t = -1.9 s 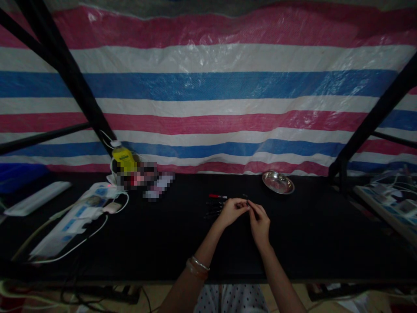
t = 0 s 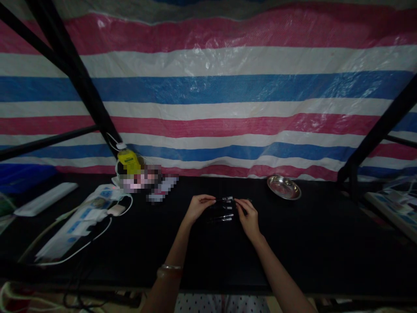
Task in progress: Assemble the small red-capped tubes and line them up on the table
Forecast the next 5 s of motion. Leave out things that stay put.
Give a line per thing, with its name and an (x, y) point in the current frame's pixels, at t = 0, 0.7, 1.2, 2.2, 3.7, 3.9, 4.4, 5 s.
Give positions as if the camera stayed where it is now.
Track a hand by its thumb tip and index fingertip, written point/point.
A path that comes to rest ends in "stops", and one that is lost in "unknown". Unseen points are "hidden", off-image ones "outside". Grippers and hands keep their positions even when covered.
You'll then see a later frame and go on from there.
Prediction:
left hand: (216, 202)/(216, 199) (217, 202)/(216, 199) (217, 203)/(216, 200) (219, 201)/(219, 200) (214, 203)/(213, 202) (212, 204)/(211, 203) (211, 210)/(210, 207) (213, 209)/(210, 207)
right hand: (239, 205)/(234, 199) (240, 205)/(234, 200) (239, 206)/(233, 201) (236, 207)/(234, 200) (234, 204)/(234, 203) (232, 206)/(231, 204) (230, 209)/(229, 207) (243, 204)/(243, 199)

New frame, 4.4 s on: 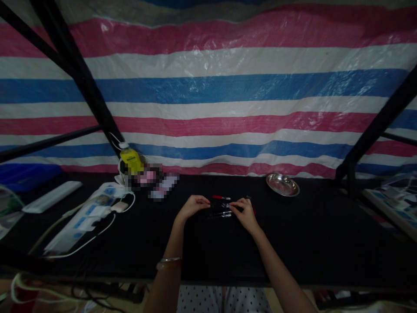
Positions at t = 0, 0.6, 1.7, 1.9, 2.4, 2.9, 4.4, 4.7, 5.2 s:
red pen-like tube: (222, 197) (222, 197) (222, 197) (222, 197) (222, 197) hidden (230, 197) (231, 197) (231, 193)
small red cap: hidden hidden (258, 211) (254, 208) (241, 198) (231, 193) hidden hidden hidden
left hand: (211, 207)/(210, 204) (213, 206)/(210, 204) (247, 204)/(250, 204) (245, 207)/(248, 209) (238, 200)/(243, 198) (230, 198)/(233, 192) (228, 199)/(228, 196) (229, 199)/(229, 197) (228, 194)/(227, 193)
right hand: (230, 206)/(229, 204) (242, 200)/(242, 196) (258, 210)/(255, 209) (253, 208)/(250, 206) (241, 199)/(240, 198) (230, 196)/(232, 194) (242, 193)/(244, 191) (240, 193)/(243, 191) (235, 195)/(237, 190)

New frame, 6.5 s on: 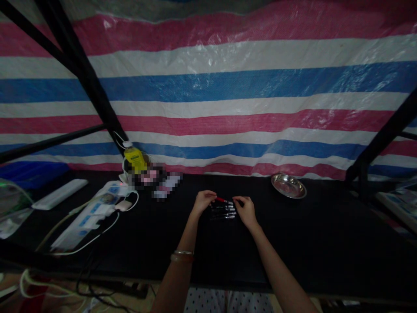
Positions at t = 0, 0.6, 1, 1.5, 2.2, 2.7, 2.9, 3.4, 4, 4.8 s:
black pen-like tube: (226, 213) (223, 213) (221, 210) (221, 206) stops
black pen-like tube: (225, 217) (222, 217) (221, 213) stops
left hand: (217, 197)/(217, 195) (213, 196)/(216, 195) (212, 196)/(215, 195) (214, 196)/(216, 195) (209, 189)/(210, 191) (210, 188)/(207, 196) stops
right hand: (235, 200)/(232, 198) (218, 222)/(222, 198) (217, 216)/(222, 196) (217, 213)/(222, 194) (224, 200)/(227, 190) (229, 198)/(228, 194) (231, 197)/(231, 194) (233, 197)/(232, 195) (231, 203)/(231, 203) (228, 212)/(228, 210)

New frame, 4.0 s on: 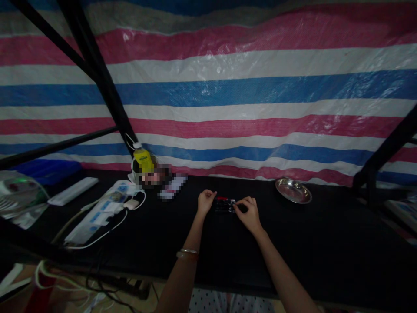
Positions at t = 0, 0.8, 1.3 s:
right hand: (236, 205)/(236, 206) (232, 214)/(232, 212) (231, 209)/(232, 207)

